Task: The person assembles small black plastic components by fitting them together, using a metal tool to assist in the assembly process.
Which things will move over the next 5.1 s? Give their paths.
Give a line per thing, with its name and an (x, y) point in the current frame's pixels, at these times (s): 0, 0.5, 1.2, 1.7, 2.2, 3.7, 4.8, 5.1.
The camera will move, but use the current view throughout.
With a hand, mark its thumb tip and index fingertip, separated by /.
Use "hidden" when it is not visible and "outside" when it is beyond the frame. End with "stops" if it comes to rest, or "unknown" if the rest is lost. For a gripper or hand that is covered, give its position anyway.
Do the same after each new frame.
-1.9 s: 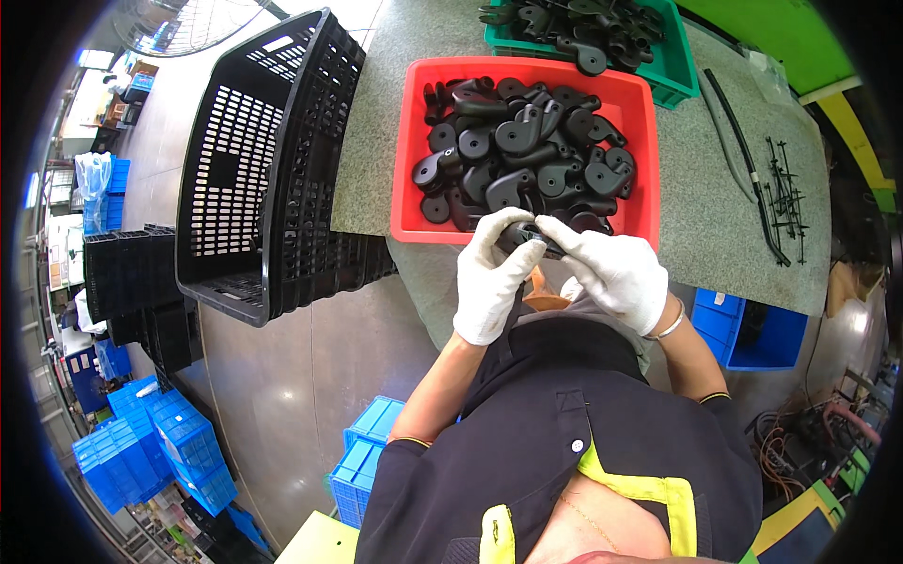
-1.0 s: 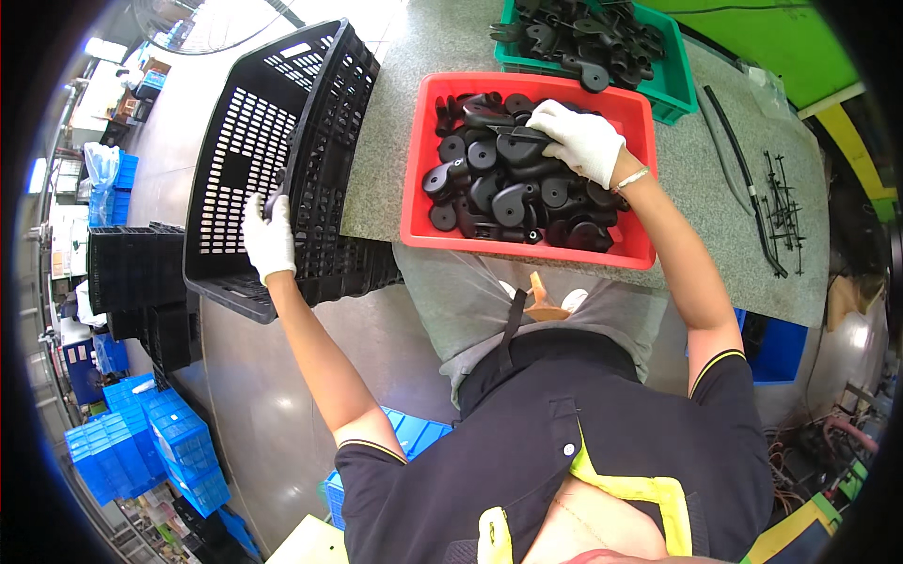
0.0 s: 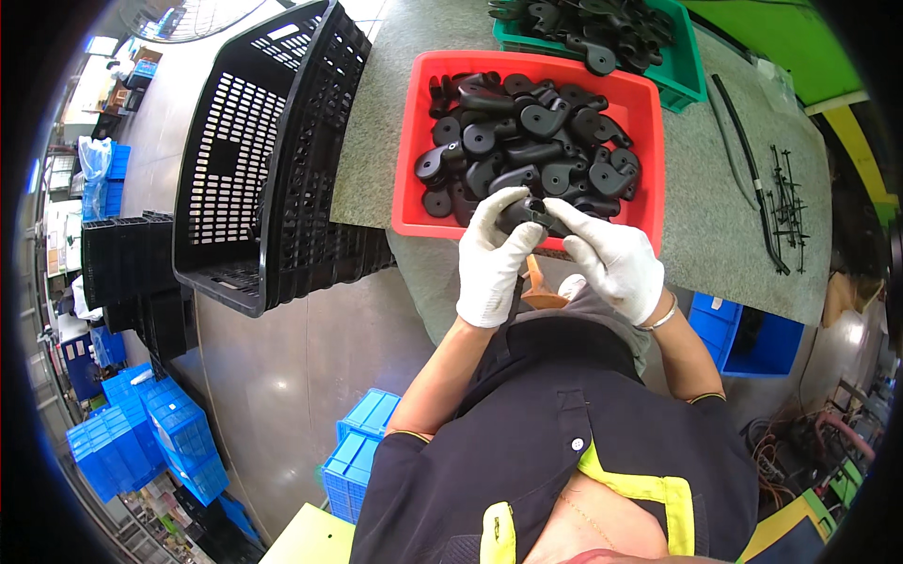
black trimming knife: (552, 221) (554, 231) hidden hidden (584, 167) (541, 129) (564, 174) (564, 187)
black plastic caster housing: (521, 216) (518, 223) (475, 211) (262, 193) hidden hidden hidden hidden
black plastic caster housing: (542, 118) (542, 118) (542, 118) (537, 115) (537, 189) (326, 183) hidden hidden
left hand: (538, 227)/(522, 192) (542, 230)/(529, 203) (487, 209)/(470, 187) (273, 177)/(245, 172) (543, 206)/(528, 164) (337, 173)/(318, 163) (538, 229)/(534, 198) (529, 207)/(521, 177)
right hand: (567, 242)/(553, 199) (563, 251)/(549, 208) (567, 191)/(569, 160) (563, 130)/(555, 109) (555, 185)/(553, 169) (550, 152)/(549, 128) (554, 191)/(557, 214) (574, 200)/(563, 183)

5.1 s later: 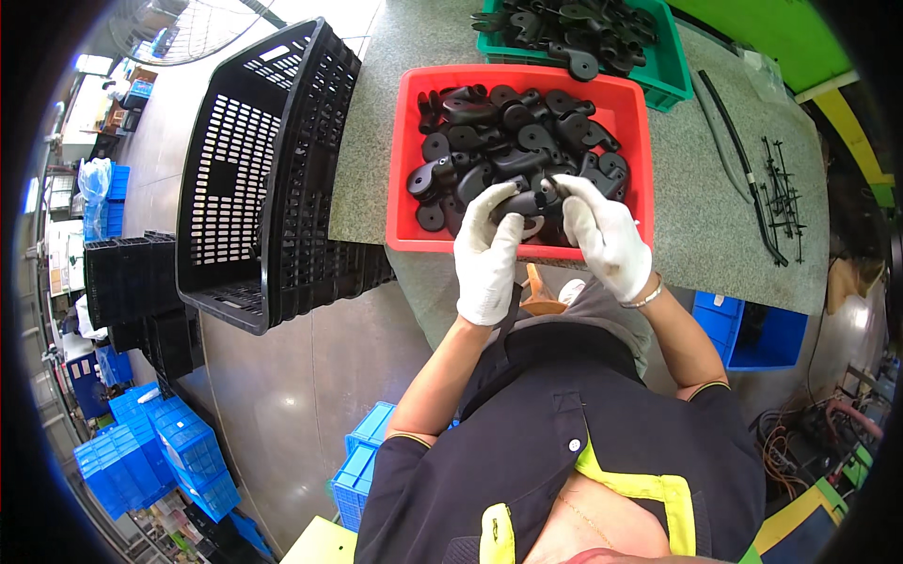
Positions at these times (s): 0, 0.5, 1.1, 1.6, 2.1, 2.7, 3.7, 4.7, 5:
black trimming knife: (553, 195) (547, 220) (546, 225) (557, 184) (567, 146) (553, 229) hidden (590, 216) (567, 222)
black plastic caster housing: (525, 206) (516, 214) (510, 218) (234, 221) hidden hidden hidden hidden hidden
black plastic caster housing: (577, 131) (577, 131) (577, 131) (577, 132) (535, 195) (514, 221) (451, 221) hidden hidden
black plastic caster housing: hidden hidden hidden hidden hidden hidden hidden (553, 232) (530, 220)
left hand: (520, 216)/(511, 187) (524, 219)/(514, 189) (532, 220)/(517, 197) (240, 206)/(227, 204) (519, 226)/(502, 189) (534, 239)/(514, 196) (446, 212)/(438, 195) (558, 250)/(546, 208) (534, 229)/(528, 202)
right hand: (563, 207)/(552, 191) (557, 236)/(543, 190) (552, 239)/(544, 198) (579, 130)/(577, 107) (557, 174)/(552, 188) (562, 240)/(551, 206) (591, 205)/(593, 177) (564, 230)/(564, 213) (579, 234)/(568, 206)

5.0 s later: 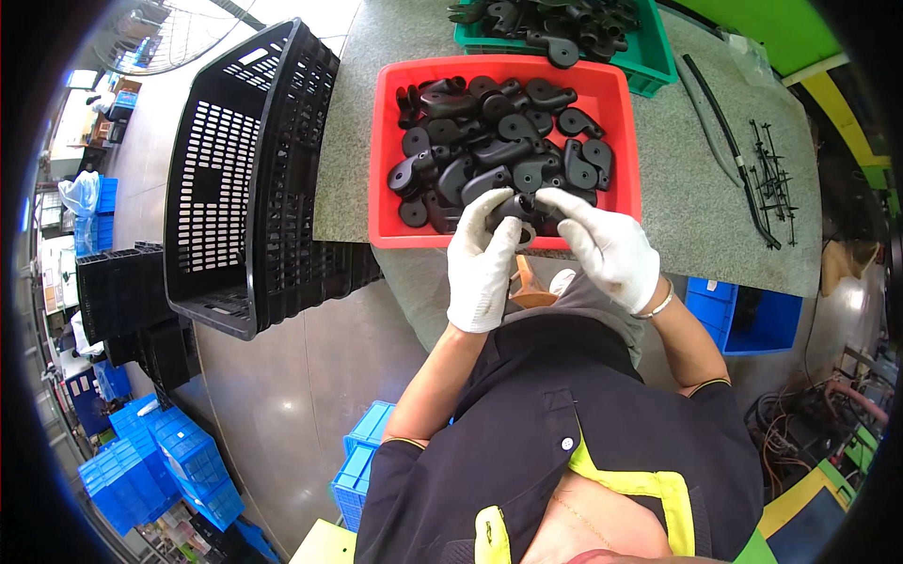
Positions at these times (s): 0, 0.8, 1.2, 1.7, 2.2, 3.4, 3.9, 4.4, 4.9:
black trimming knife: (550, 211) (542, 222) (542, 125) (542, 119) (574, 163) (545, 193) (540, 204) hidden hidden
black plastic caster housing: (512, 211) (507, 218) (234, 226) hidden hidden hidden hidden hidden hidden
black plastic caster housing: hidden hidden hidden (576, 122) (504, 179) (513, 185) (506, 197) (460, 209) hidden
black plastic caster housing: (518, 128) (518, 128) (518, 128) (518, 128) (518, 128) (518, 128) (518, 128) (518, 128) (502, 115)
left hand: (517, 220)/(510, 193) (529, 220)/(513, 198) (241, 213)/(229, 209) (355, 183)/(348, 177) (521, 173)/(501, 154) (512, 190)/(506, 166) (525, 200)/(511, 174) (458, 185)/(450, 175) (242, 196)/(221, 194)
right hand: (563, 223)/(551, 195) (549, 236)/(535, 197) (546, 144)/(552, 123) (532, 142)/(546, 128) (539, 190)/(542, 160) (553, 208)/(545, 171) (549, 221)/(533, 177) (550, 189)/(549, 160) (528, 131)/(527, 110)

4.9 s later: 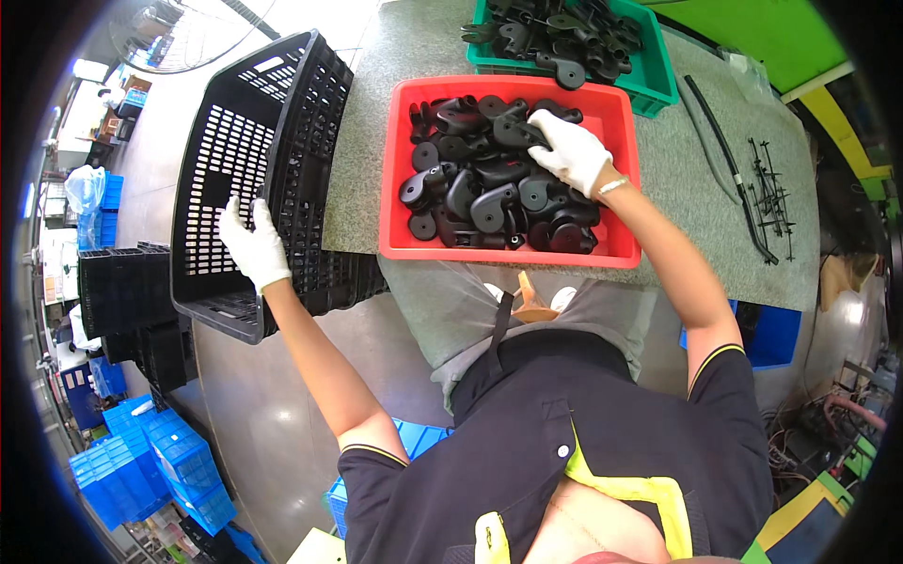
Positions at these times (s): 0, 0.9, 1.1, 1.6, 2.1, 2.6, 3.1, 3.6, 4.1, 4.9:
black trimming knife: hidden (546, 214) (544, 215) (546, 220) (540, 215) (570, 190) (598, 166) (577, 200) (550, 215) (540, 114)
black plastic caster housing: (515, 133) (518, 201) (519, 202) (517, 200) (503, 198) (255, 205) hidden hidden hidden hidden
black plastic caster housing: (556, 111) (556, 111) (556, 111) (556, 111) (556, 111) (560, 116) (540, 182) (542, 213) (519, 208) (329, 197)
left hand: (256, 197)/(235, 193) (519, 216)/(511, 185) (526, 220)/(516, 189) (533, 218)/(520, 194) (521, 211)/(511, 194) (234, 206)/(239, 194) (517, 216)/(497, 175) (543, 230)/(536, 190) (533, 222)/(520, 186) (304, 192)/(312, 181)
right hand: (538, 149)/(537, 129) (559, 228)/(544, 189) (553, 234)/(541, 192) (551, 235)/(539, 196) (547, 226)/(540, 192) (582, 131)/(575, 108) (564, 181)/(567, 170) (550, 217)/(554, 199) (558, 232)/(546, 191) (549, 128)/(546, 110)

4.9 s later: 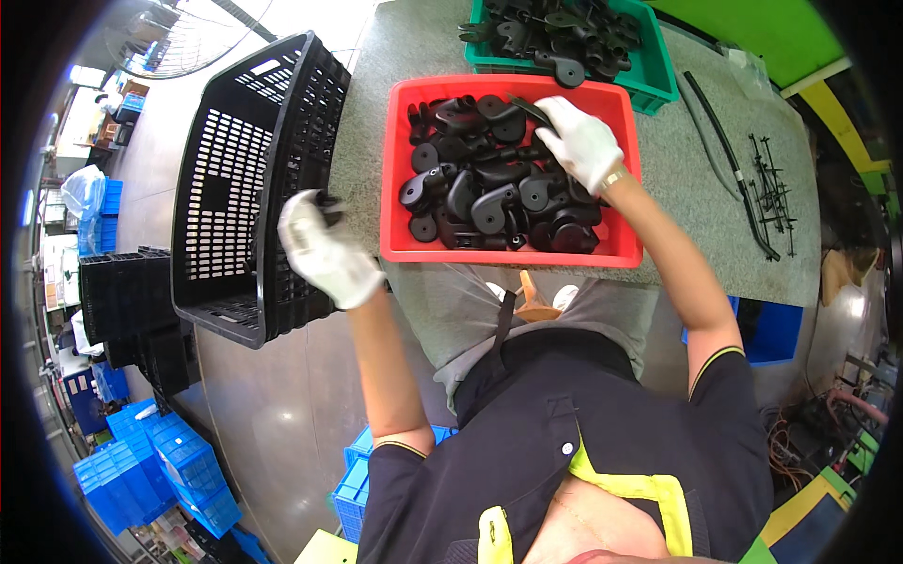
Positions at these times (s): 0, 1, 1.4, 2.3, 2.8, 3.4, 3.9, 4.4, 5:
black trimming knife: (533, 114) (556, 191) (542, 219) hidden hidden (582, 215) (545, 232) (546, 238) (518, 155)
black plastic caster housing: (460, 116) (525, 214) (509, 216) (469, 216) hidden hidden hidden hidden hidden
black plastic caster housing: hidden (492, 122) (492, 122) (492, 122) (495, 123) (539, 231) (517, 227) (517, 230) (250, 225)
left hand: (298, 204)/(306, 192) (531, 229)/(520, 193) (527, 227)/(511, 192) (471, 204)/(466, 197) (233, 206)/(223, 202) (540, 241)/(534, 207) (536, 236)/(518, 200) (537, 234)/(525, 210) (254, 211)/(241, 210)
right hand: (542, 128)/(539, 110) (552, 213)/(549, 193) (550, 236)/(538, 196) (534, 203)/(528, 175) (514, 138)/(511, 115) (557, 235)/(558, 217) (556, 249)/(545, 209) (553, 250)/(544, 213) (523, 162)/(519, 137)

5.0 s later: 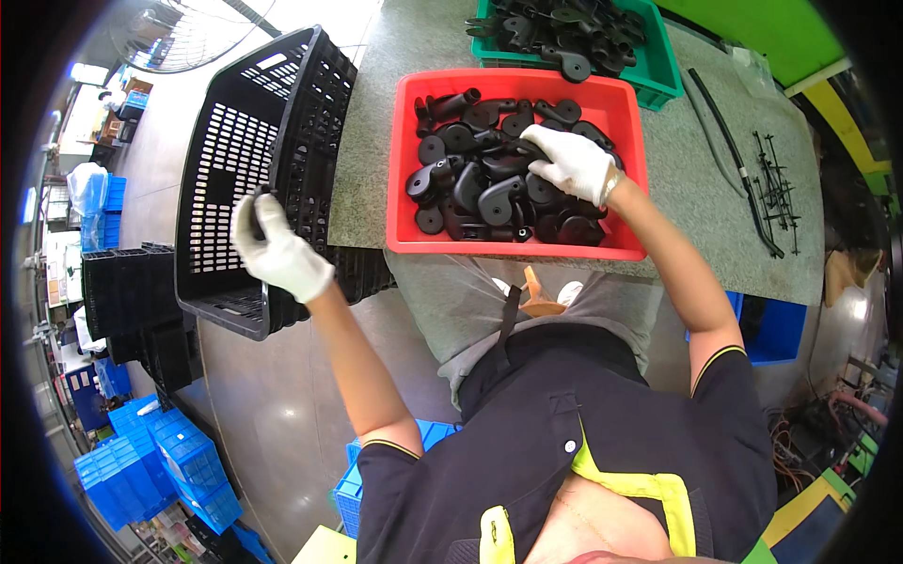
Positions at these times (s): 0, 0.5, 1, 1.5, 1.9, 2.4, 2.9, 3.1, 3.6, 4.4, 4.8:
black trimming knife: (528, 148) (541, 152) (595, 202) (596, 184) (589, 195) (559, 224) (558, 228) (563, 228) (636, 223) (676, 251) (686, 246)
black plastic caster housing: (505, 165) (513, 160) (537, 194) (547, 208) (547, 216) (528, 215) (529, 216) (533, 218) (601, 244) (637, 271) (652, 265)
left hand: (263, 198)/(249, 196) (415, 193)/(394, 173) (517, 231)/(471, 193) (539, 237)/(513, 183) (551, 235)/(542, 194) (547, 228)/(531, 196) (548, 225)/(535, 200) (553, 229)/(538, 204) (587, 260)/(567, 223) (620, 299)/(636, 268) (621, 300)/(593, 233)
right hand: (533, 155)/(530, 131) (537, 173)/(536, 147) (567, 224)/(567, 188) (576, 205)/(568, 197) (572, 206)/(559, 199) (564, 244)/(557, 202) (563, 245)/(556, 202) (566, 245)/(561, 208) (618, 246)/(607, 230) (651, 273)/(638, 260) (668, 261)/(652, 248)

